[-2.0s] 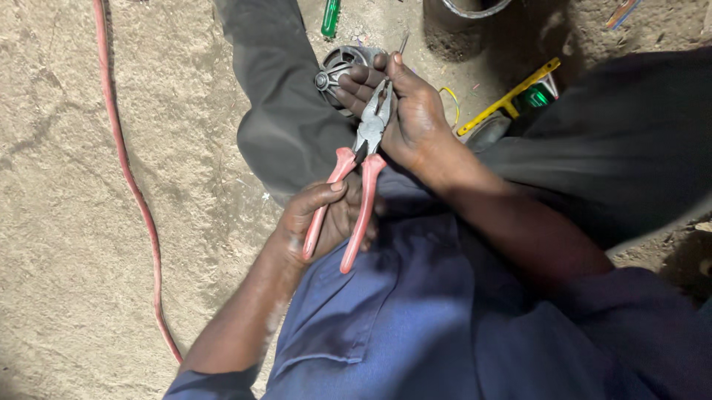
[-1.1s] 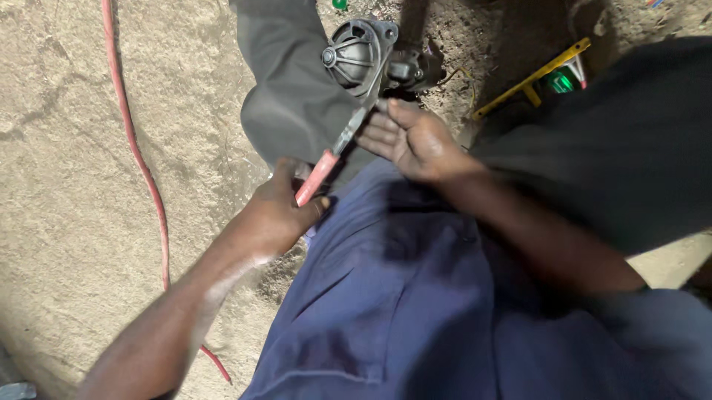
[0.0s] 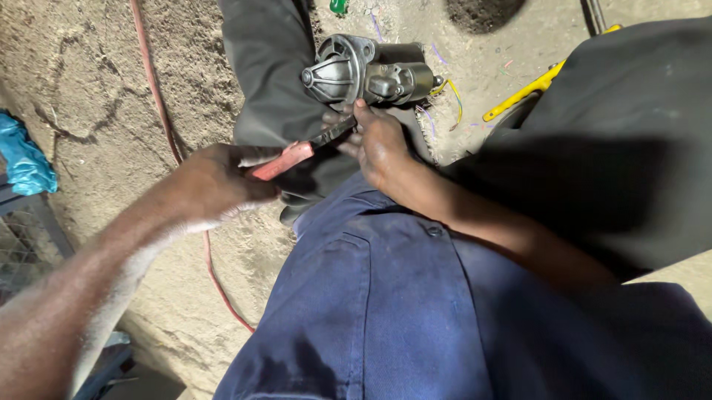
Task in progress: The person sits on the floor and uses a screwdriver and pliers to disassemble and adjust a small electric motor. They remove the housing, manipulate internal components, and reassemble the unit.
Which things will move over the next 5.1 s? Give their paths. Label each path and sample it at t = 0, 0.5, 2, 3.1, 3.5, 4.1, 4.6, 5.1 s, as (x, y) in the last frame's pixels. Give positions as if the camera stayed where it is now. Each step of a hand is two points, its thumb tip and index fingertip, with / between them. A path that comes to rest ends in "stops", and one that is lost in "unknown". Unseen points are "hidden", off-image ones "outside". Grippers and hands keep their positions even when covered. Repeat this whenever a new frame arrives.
red-handled pliers: (296, 154) (289, 144) (291, 121) (309, 77) (536, 52) (512, 31) (474, 31) (451, 23)
grey metal starter motor: (367, 74) (367, 74) (356, 74) (368, 71) (368, 71) (368, 71) (361, 68) (389, 41)
left hand: (284, 195)/(278, 158) (272, 173)/(265, 182) (279, 158)/(270, 136) (310, 131)/(297, 83) (428, 126)/(425, 123) (432, 107)/(432, 105) (367, 80)/(363, 71) outside
right hand: (362, 100)/(343, 108) (357, 99)/(341, 108) (369, 110)/(383, 57) (479, 69)/(481, 55) (491, 63)/(506, 41) (480, 65)/(490, 44) (445, 75)/(468, 34) (438, 57)/(460, 25)

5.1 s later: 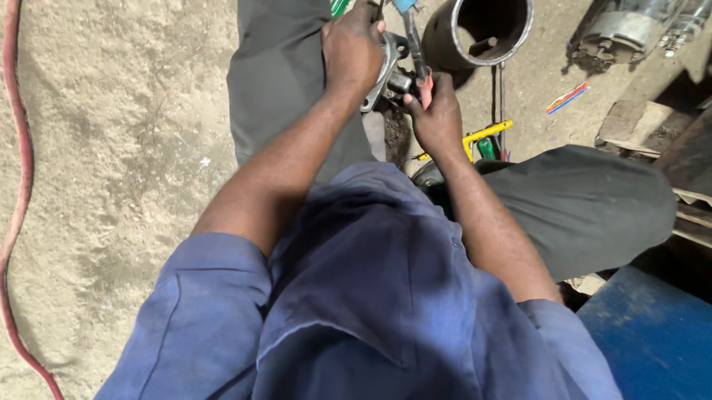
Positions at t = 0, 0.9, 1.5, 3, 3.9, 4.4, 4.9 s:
red-handled pliers: (423, 78) (473, 82) (478, 107) (434, 80) (422, 83) (419, 90) (425, 75)
left hand: (380, 23)/(372, 12) (396, 87)/(397, 84) (407, 114)/(415, 120) (415, 109)/(423, 116) (405, 112)/(415, 119) stops
right hand: (407, 99)/(429, 82) (453, 101)/(461, 85) (465, 130)/(470, 109) (454, 119)/(462, 84) (459, 112)/(449, 73) (447, 115)/(438, 78) (445, 111)/(441, 73)

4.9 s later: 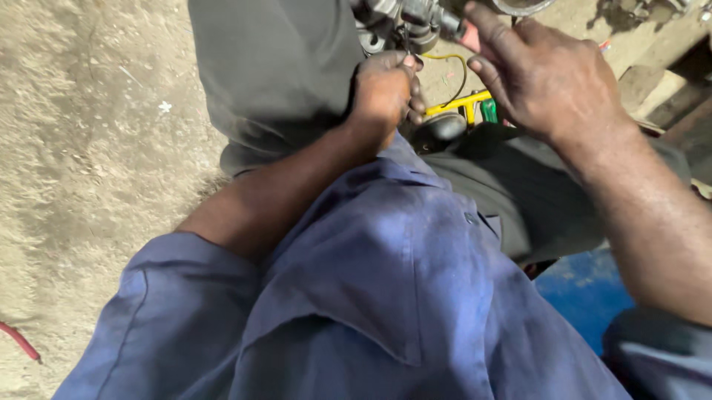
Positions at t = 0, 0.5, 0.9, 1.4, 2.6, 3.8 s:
red-handled pliers: (463, 31) (454, 48) (488, 70) hidden (484, 102) (484, 102)
grey metal starter motor: (392, 17) (392, 17) (392, 17) (384, 9) outside outside
thin metal pin: (406, 51) (404, 42) (402, 34) (404, 40) (387, 35) (387, 31)
left hand: (412, 58)/(421, 71) (410, 55)/(417, 66) (406, 45)/(414, 66) (402, 47)/(411, 73) (388, 46)/(402, 66) (383, 40)/(374, 49)
right hand: (468, 72)/(469, 21) (465, 77)/(467, 31) (483, 76)/(494, 54) (398, 31)/outside (411, 47)/(409, 40) (389, 33)/(385, 55)

